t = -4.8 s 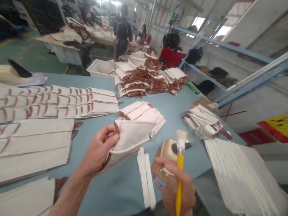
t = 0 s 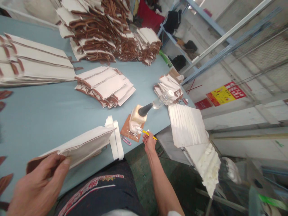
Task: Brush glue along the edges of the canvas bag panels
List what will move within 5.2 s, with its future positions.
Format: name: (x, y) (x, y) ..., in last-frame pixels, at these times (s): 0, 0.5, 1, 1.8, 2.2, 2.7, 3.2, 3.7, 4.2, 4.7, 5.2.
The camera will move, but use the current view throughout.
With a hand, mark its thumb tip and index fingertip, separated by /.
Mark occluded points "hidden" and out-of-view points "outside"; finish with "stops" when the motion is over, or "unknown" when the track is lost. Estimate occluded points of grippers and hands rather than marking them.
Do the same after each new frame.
yellow-handled glue brush: (148, 134) (143, 139) (131, 134) (45, 191) (48, 195) (75, 151) (32, 193) (58, 157) (20, 173) (22, 165) (62, 125)
cream canvas bag piece with brown lining: hidden hidden (63, 162) (10, 177) (32, 170) (30, 172) (31, 172) (46, 182) (34, 188) (27, 193) (34, 171)
right hand: (149, 131)/(147, 132) (139, 138)/(140, 137) (136, 130)/(133, 134) (30, 184)/(51, 186) (29, 180)/(53, 189) (54, 141)/(73, 152) (5, 180)/(51, 186) (44, 152)/(60, 154) (3, 179)/(27, 173) (5, 176)/(21, 164) (49, 124)/(54, 122)

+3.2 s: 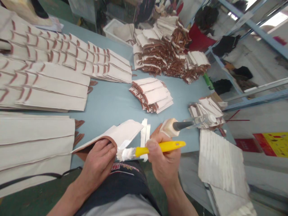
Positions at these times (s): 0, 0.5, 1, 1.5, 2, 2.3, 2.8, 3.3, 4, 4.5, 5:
yellow-handled glue brush: (149, 150) (161, 136) (156, 136) (155, 132) (157, 116) (155, 111) (156, 147) (145, 155) (163, 130) (156, 145) (162, 156)
cream canvas bag piece with brown lining: (115, 137) (129, 147) (129, 148) (127, 149) (131, 137) (131, 136) (120, 141) (117, 137) (131, 141) (128, 142) (131, 139)
left hand: (112, 152)/(120, 154) (123, 143)/(118, 142) (123, 146)/(113, 148) (121, 148)/(118, 143) (119, 150)/(121, 144) (122, 147)/(125, 152) (117, 149)/(119, 157) (114, 147)/(114, 157) (124, 136)/(125, 135) (131, 136)/(125, 137) (130, 133)/(123, 132)
right hand: (148, 136)/(150, 151) (162, 130)/(155, 134) (159, 136)/(150, 137) (157, 135)/(146, 131) (157, 113)/(149, 112) (157, 107)/(150, 107) (155, 145)/(142, 150) (147, 149)/(136, 150) (180, 122)/(163, 129) (149, 154)/(141, 143) (154, 165)/(143, 147)

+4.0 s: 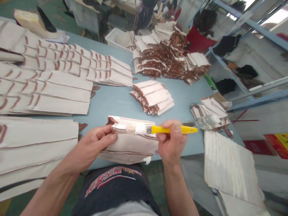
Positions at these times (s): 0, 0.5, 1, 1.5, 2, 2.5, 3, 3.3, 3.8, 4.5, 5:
yellow-handled glue brush: (160, 130) (151, 143) (159, 155) (158, 128) (154, 113) (165, 120) (158, 138) (162, 129) (162, 128) (150, 138) (164, 135)
cream canvas bag piece with brown lining: (130, 141) (127, 142) (129, 139) (130, 138) (132, 136) (132, 142) (132, 142) (131, 142) (132, 146) (129, 152) (130, 152)
left hand: (123, 136)/(124, 136) (129, 136)/(124, 137) (128, 133)/(122, 132) (126, 136)/(121, 133) (124, 141)/(125, 141) (125, 144)/(125, 154) unknown
right hand: (175, 121)/(160, 129) (144, 152)/(138, 142) (151, 163)/(141, 146) (158, 134)/(151, 126) (154, 110)/(147, 109) (171, 118)/(159, 118) (153, 138)/(143, 143) (166, 126)/(150, 134) (165, 121)/(151, 130) (155, 145)/(144, 139) (163, 139)/(152, 132)

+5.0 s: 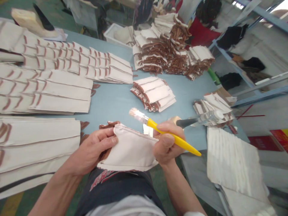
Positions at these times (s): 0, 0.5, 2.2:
yellow-handled glue brush: (163, 131) (159, 122) (146, 131)
cream canvas bag piece with brown lining: (130, 149) (132, 141) (120, 144)
left hand: (124, 143)/(124, 141) (114, 138)/(121, 138) (111, 151)/(116, 157)
right hand: (162, 135)/(151, 128) (158, 122)/(152, 119) (150, 124)/(137, 136)

